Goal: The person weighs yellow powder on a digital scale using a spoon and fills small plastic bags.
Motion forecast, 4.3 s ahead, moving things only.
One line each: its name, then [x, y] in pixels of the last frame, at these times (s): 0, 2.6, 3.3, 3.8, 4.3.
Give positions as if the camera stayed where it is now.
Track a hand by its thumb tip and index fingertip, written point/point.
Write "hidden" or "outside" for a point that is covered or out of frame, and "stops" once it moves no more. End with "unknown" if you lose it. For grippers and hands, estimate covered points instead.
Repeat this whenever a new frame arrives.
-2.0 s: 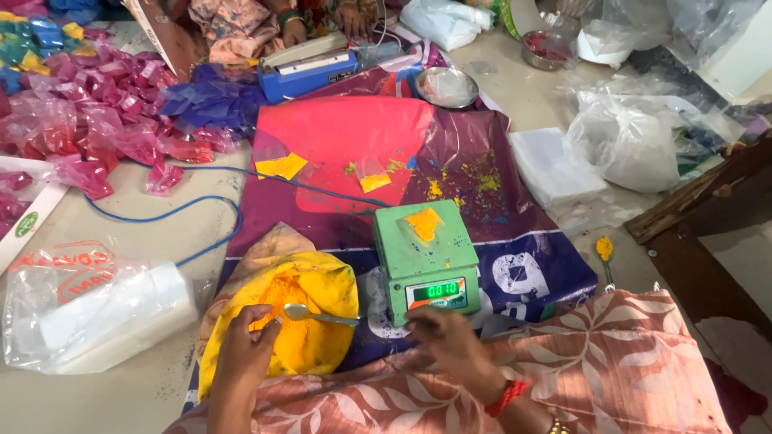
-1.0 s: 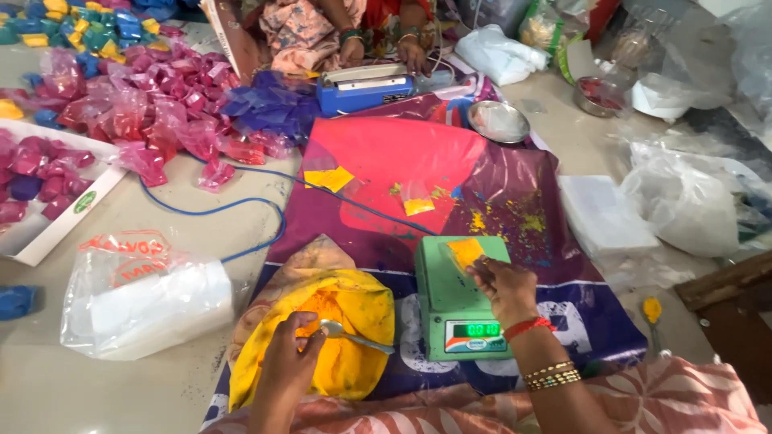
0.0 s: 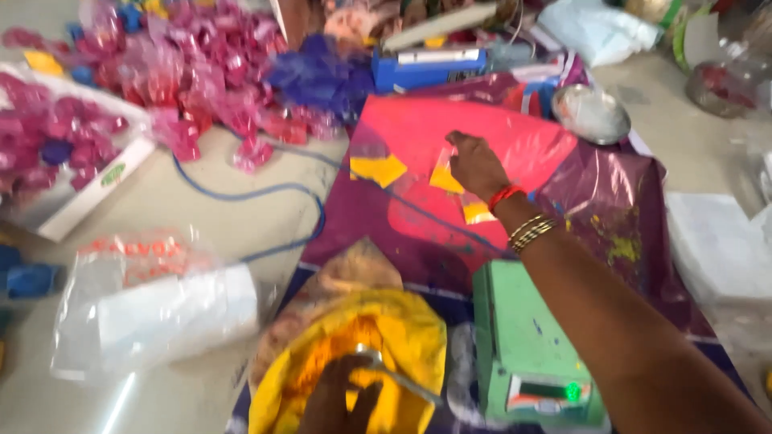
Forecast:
small clear bag of yellow powder: [448, 174] [503, 187] [503, 187] hidden hidden
small clear bag of yellow powder: hidden hidden [503, 386] [502, 403] [488, 407]
left hand: [375, 386]/[368, 359] [442, 364]/[434, 347] [469, 393]/[466, 380] [469, 401]/[464, 396] [462, 397]/[465, 395]
right hand: [452, 156]/[448, 138] outside [533, 401]/[524, 379] [555, 424]/[556, 376] outside/[528, 420]

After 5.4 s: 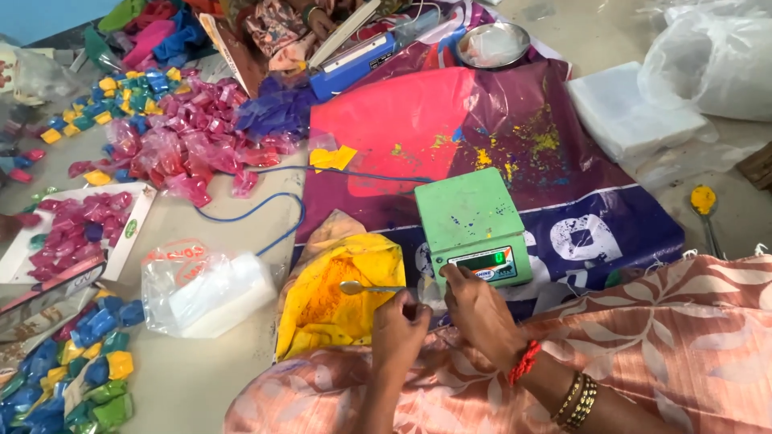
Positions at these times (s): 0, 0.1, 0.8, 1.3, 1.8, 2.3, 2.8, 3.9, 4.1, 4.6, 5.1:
metal spoon: [368, 288] [368, 288] [368, 288] [368, 288] [368, 288] [368, 288] [385, 287] [356, 266] [349, 281] [360, 286] [370, 277]
small clear bag of yellow powder: [429, 295] [427, 293] [444, 309] [439, 309] [443, 313] [446, 312] [351, 257] [308, 287] [308, 287] stops
left hand: [427, 306]/[418, 308] [429, 306]/[422, 309] [470, 334]/[435, 267] [458, 319]/[431, 282] [458, 322]/[439, 288] [459, 316]/[445, 290] [375, 267]/[350, 247] [325, 297]/[299, 281] [323, 298]/[298, 280] [324, 298]/[299, 278] [327, 299]/[300, 275]
right hand: [450, 291]/[444, 272] [448, 294]/[438, 274] [445, 292]/[443, 293] [452, 296]/[436, 283] [466, 319]/[451, 312] [464, 327]/[452, 325] [423, 293]/[414, 283] [366, 271]/[358, 262] [372, 280]/[364, 273] [378, 278]/[375, 275] [392, 269]/[389, 268]

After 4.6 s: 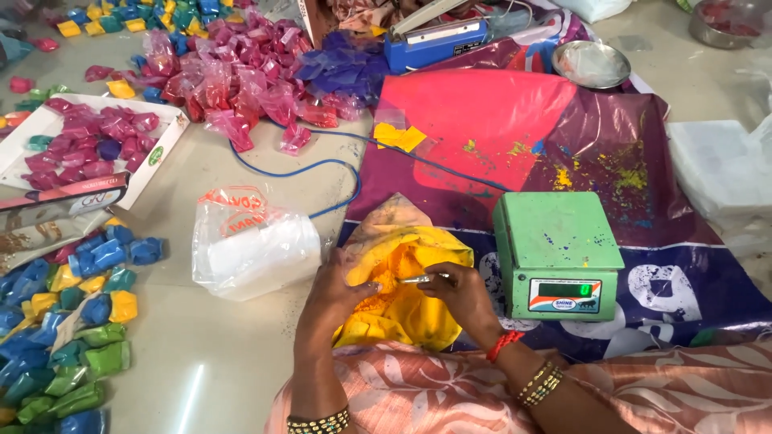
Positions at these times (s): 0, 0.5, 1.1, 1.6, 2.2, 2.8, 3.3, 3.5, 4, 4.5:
metal spoon: [410, 281] [419, 274] [435, 241] [430, 248] [441, 247] [430, 275] stops
small clear bag of yellow powder: [359, 270] [361, 266] [369, 257] [389, 256] [379, 244] [397, 263] [456, 291] [510, 262] [564, 213] [571, 215]
left hand: [377, 286]/[352, 258] [378, 288]/[352, 255] [384, 295]/[365, 259] [408, 289]/[382, 245] [385, 257]/[370, 228] [362, 250]/[395, 231] [444, 276]/[477, 263] [455, 269]/[469, 273] [409, 250]/[413, 252] [387, 248]/[388, 253]
right hand: [432, 277]/[426, 274] [444, 271]/[438, 269] [479, 236]/[469, 234] [447, 243]/[442, 237] [475, 248]/[467, 238] [464, 247]/[457, 231] [488, 285]/[484, 269] [540, 254]/[532, 246] [607, 240]/[588, 230] [654, 242]/[651, 227]

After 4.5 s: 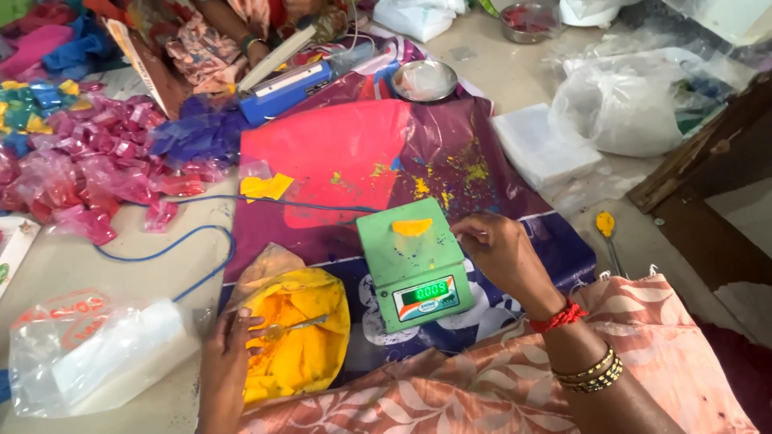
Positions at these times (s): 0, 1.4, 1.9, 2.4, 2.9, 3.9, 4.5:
metal spoon: [293, 327] [285, 329] [269, 332] [273, 329] [326, 315] [454, 243] [433, 235]
left hand: [244, 312]/[253, 314] [229, 323]/[226, 319] [229, 320]/[220, 315] [227, 324]/[220, 317] [226, 323]/[226, 317] stops
right hand: [460, 241]/[455, 227] [323, 327]/[314, 320] [299, 315]/[294, 307] [298, 311]/[296, 308] [373, 299]/[368, 296] [488, 246]/[483, 243] [464, 259]/[456, 240]

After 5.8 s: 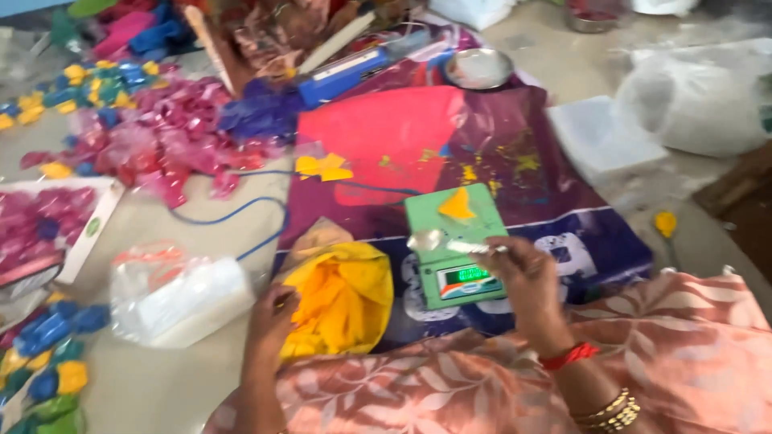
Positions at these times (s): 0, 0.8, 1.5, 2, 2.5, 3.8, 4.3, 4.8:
metal spoon: [449, 245] [336, 299] [366, 293] [528, 241] [517, 226] [516, 208] [383, 280] [339, 305]
right hand: [490, 255]/[485, 246] [346, 292]/[341, 287] [413, 285]/[406, 284] [576, 252]/[567, 250] [554, 234]/[545, 231] [538, 232]/[533, 220] [438, 277]/[419, 277] [472, 235]/[466, 228]

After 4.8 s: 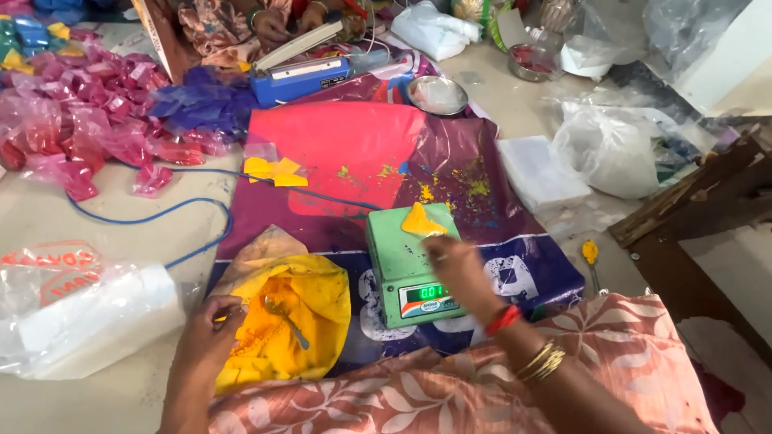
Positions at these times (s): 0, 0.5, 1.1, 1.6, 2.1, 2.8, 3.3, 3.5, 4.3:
small clear bag of yellow powder: [421, 222] [423, 221] [435, 224] [430, 224] [413, 240] stops
left hand: [242, 309]/[242, 305] [247, 318]/[241, 314] [248, 313]/[246, 309] [249, 314]/[246, 308] [251, 313]/[248, 308] [244, 326]/[239, 321] [246, 329]/[241, 322] [245, 329]/[239, 321] [249, 307]/[243, 299]
right hand: [431, 253]/[425, 245] [444, 228]/[449, 213] [445, 210]/[436, 201] [438, 213]/[433, 205] [455, 244]/[454, 233] [498, 246]/[497, 230] [495, 250]/[492, 236] [494, 246]/[490, 234] [300, 337]/[309, 323]

